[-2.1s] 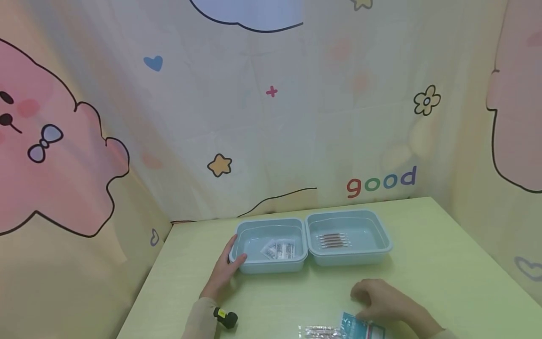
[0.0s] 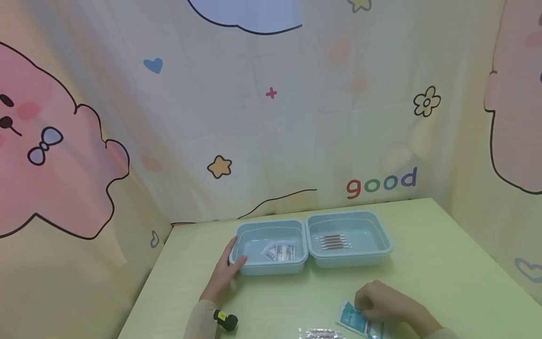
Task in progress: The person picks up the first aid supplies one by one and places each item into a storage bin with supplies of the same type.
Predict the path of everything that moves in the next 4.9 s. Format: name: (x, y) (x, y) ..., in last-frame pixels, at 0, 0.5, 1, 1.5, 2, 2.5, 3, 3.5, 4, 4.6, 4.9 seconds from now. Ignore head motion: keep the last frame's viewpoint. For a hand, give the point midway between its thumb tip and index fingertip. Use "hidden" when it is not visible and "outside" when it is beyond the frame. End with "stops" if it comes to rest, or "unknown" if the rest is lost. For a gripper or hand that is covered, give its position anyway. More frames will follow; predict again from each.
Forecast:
teal and white sachet: (362, 322) (361, 322) (361, 321) (361, 320) (363, 315) (363, 310) (358, 299) (353, 293) (349, 287) (341, 279) (337, 278)
right hand: (357, 304) (357, 304) (359, 303) (359, 301) (358, 296) (356, 291) (352, 282) (347, 276) (343, 271) (336, 264) (333, 262)

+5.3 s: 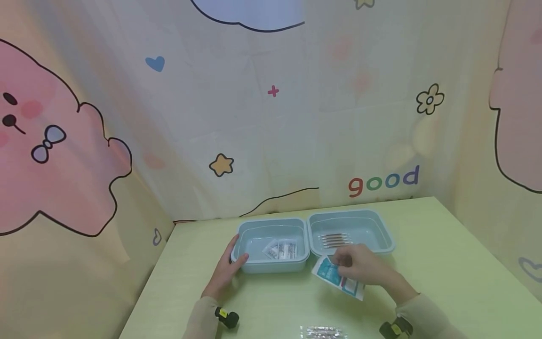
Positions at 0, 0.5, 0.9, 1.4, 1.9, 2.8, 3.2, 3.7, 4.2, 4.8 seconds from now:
teal and white sachet: (338, 278) (335, 275) (333, 273) (331, 271) (329, 269) (321, 260) (315, 260) (311, 259) (307, 257) (304, 256)
right hand: (334, 262) (332, 259) (330, 258) (328, 256) (327, 253) (319, 246) (313, 246) (310, 245) (307, 243) (305, 243)

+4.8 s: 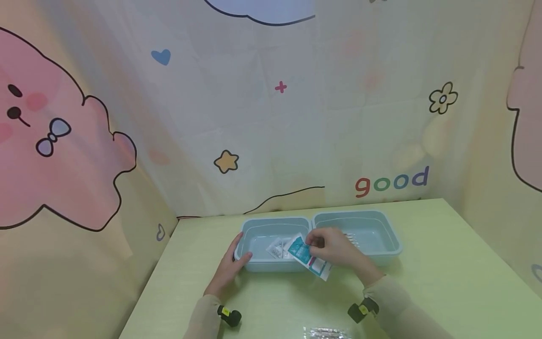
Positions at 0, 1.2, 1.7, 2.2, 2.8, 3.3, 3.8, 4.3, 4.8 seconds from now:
teal and white sachet: (308, 257) (301, 252) (299, 250) (297, 247) (296, 245) stops
right hand: (310, 243) (304, 240) (303, 238) (300, 235) (298, 233) stops

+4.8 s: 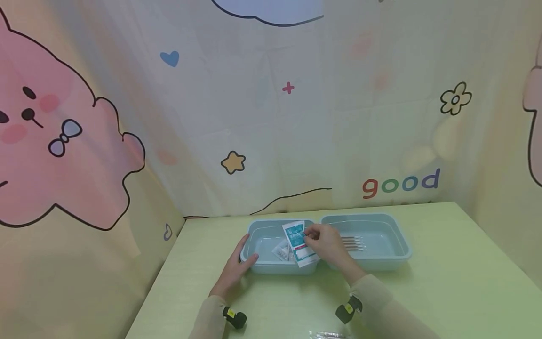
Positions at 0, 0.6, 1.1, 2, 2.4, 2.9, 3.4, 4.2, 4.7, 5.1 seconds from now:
teal and white sachet: (301, 244) (300, 244) (299, 244) (290, 251) stops
right hand: (304, 232) (303, 233) (303, 234) (302, 234) (302, 235) (305, 238) (308, 249) (310, 267) (315, 274) (316, 276)

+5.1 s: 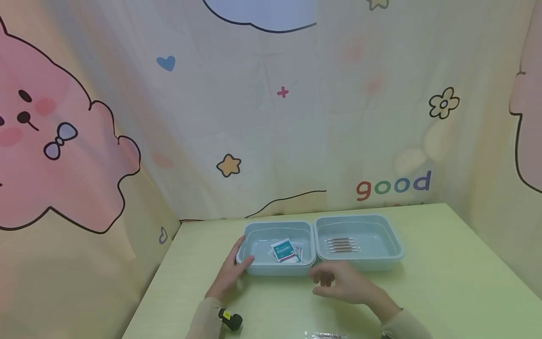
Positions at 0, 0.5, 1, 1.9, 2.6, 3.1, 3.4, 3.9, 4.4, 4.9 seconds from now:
right hand: (311, 277) (314, 285) (317, 292) (321, 302) (318, 318) (318, 322) (318, 325) (318, 333) outside outside

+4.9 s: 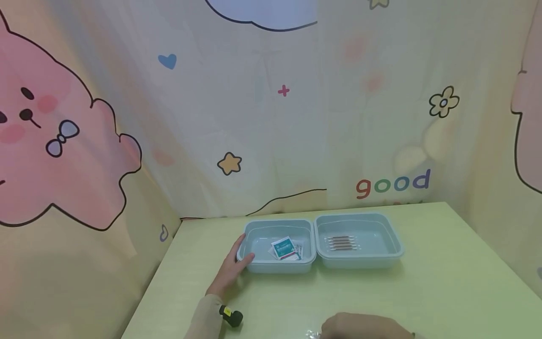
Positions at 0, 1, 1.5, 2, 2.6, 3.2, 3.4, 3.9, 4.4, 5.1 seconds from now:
teal and white sachet: hidden hidden hidden hidden (323, 332) (328, 328) (326, 325) (322, 321) (320, 308) (314, 287)
right hand: outside outside outside outside (329, 332) (325, 312) (323, 308) (319, 303) (316, 292) (313, 272)

